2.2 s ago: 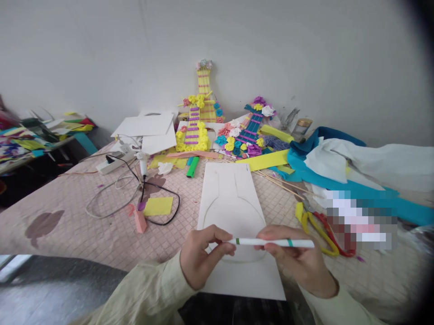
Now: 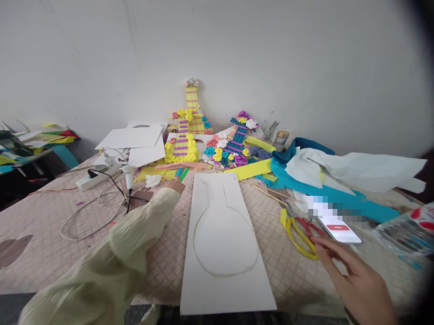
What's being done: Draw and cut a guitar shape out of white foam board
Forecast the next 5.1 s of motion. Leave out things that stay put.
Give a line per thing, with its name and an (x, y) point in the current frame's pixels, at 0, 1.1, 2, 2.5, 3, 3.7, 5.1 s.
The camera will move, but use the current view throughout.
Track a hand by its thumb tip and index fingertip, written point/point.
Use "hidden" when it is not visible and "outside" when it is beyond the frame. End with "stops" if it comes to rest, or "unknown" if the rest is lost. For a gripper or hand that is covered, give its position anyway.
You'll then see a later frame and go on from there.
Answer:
green and black utility knife: (182, 175) (245, 255) (266, 268) (305, 276) (274, 227) (248, 187) (244, 201)
white foam board with guitar outline: (223, 231) (223, 231) (223, 231) (223, 231) (230, 238) (232, 236) (220, 224)
left hand: (182, 185)/(182, 183) (249, 307)/(238, 261) outside/(256, 270) (188, 220)/(184, 212) (198, 218)/(197, 220) (190, 190)/(194, 186) (188, 194)/(194, 188)
right hand: (315, 250)/(312, 240) (248, 269)/(246, 244) (264, 320)/(269, 264) (289, 272)/(297, 264) unknown

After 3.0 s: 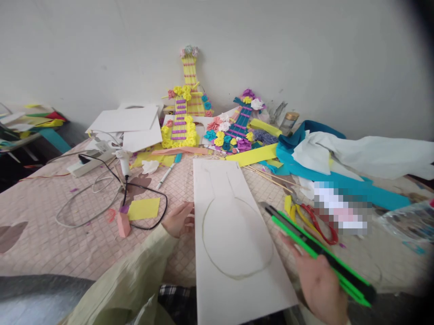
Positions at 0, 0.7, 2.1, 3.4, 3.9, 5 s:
green and black utility knife: (279, 214) (252, 172) (244, 186) (243, 187) (242, 186) (238, 188)
white foam board with guitar outline: (234, 227) (235, 225) (222, 212) stops
left hand: (199, 206)/(198, 207) (190, 176)/(194, 172) (188, 180)/(194, 174) (188, 180)/(194, 174) (188, 180)/(195, 175) (202, 204)/(193, 175)

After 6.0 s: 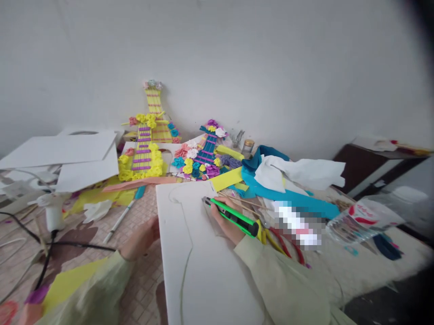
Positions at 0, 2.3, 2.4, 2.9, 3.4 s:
green and black utility knife: (232, 215) hidden (233, 210) (226, 208) (222, 221)
white foam board with guitar outline: (212, 264) (219, 275) stops
left hand: (156, 218)/(173, 212) (170, 225)/(172, 219) (172, 224)/(169, 214) (173, 226)/(175, 210) (174, 228)/(176, 212)

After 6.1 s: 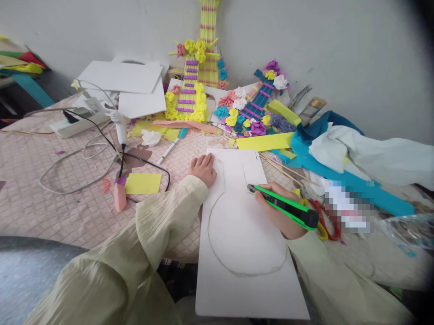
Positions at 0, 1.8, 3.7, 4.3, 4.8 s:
green and black utility knife: (284, 205) (300, 221) (298, 180) (292, 174) (282, 178)
white foam board with guitar outline: (243, 218) (229, 213) (226, 203) (226, 197) (224, 197)
left hand: (213, 170)/(214, 157) (205, 171)/(203, 178) (206, 156)/(205, 155) (193, 248)/(208, 228) (230, 277)/(239, 270)
right hand: (259, 193)/(260, 192) (268, 195)/(266, 192) (270, 174)/(267, 172) (268, 169)/(263, 167) (257, 175)/(253, 172)

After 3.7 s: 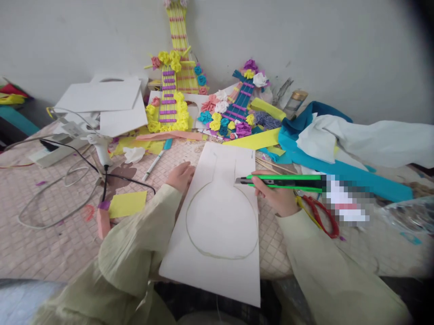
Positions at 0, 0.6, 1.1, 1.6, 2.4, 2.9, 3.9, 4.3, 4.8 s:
green and black utility knife: (283, 181) (278, 175) (268, 181) (268, 182) (264, 182) (265, 183) (270, 187) (277, 190) (283, 200)
left hand: (191, 167)/(192, 165) (182, 271)/(195, 246) (222, 299)/(232, 288) (224, 292)/(235, 281) (221, 290)/(233, 273) stops
right hand: (255, 178)/(253, 176) (253, 173)/(249, 171) (242, 181)/(240, 178) (242, 181)/(239, 178) (239, 183)/(236, 181) (241, 184)/(238, 181) (246, 186)/(240, 182) (251, 189)/(246, 185) (255, 193)/(250, 188)

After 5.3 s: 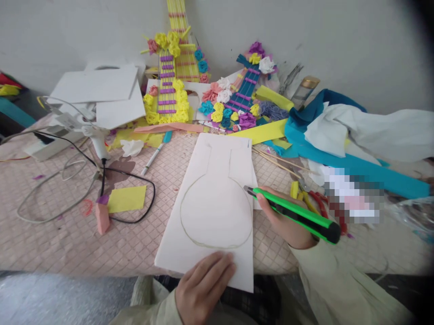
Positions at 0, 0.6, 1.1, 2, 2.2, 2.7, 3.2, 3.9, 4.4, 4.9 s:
green and black utility knife: (294, 212) (300, 228) (304, 248) (307, 268) (309, 272) (313, 272) (291, 185) (282, 196) (285, 199) (286, 205)
white foam board with guitar outline: (215, 202) (215, 202) (215, 202) (215, 202) (215, 202) (215, 204) (214, 181) stops
left hand: (221, 287)/(234, 268) (222, 287)/(235, 268) (222, 288)/(236, 268) (224, 289)/(237, 268) (224, 288)/(238, 268) (226, 292)/(239, 269) (245, 240)/(249, 224) (246, 232)/(251, 219) stops
right hand: (261, 198)/(258, 192) (265, 208)/(261, 202) (268, 216)/(269, 212) (272, 229)/(271, 224) (272, 232)/(271, 226) (274, 234)/(269, 232) (263, 179)/(261, 182) (260, 182)/(260, 190) (261, 184)/(260, 186) (263, 187)/(262, 191)

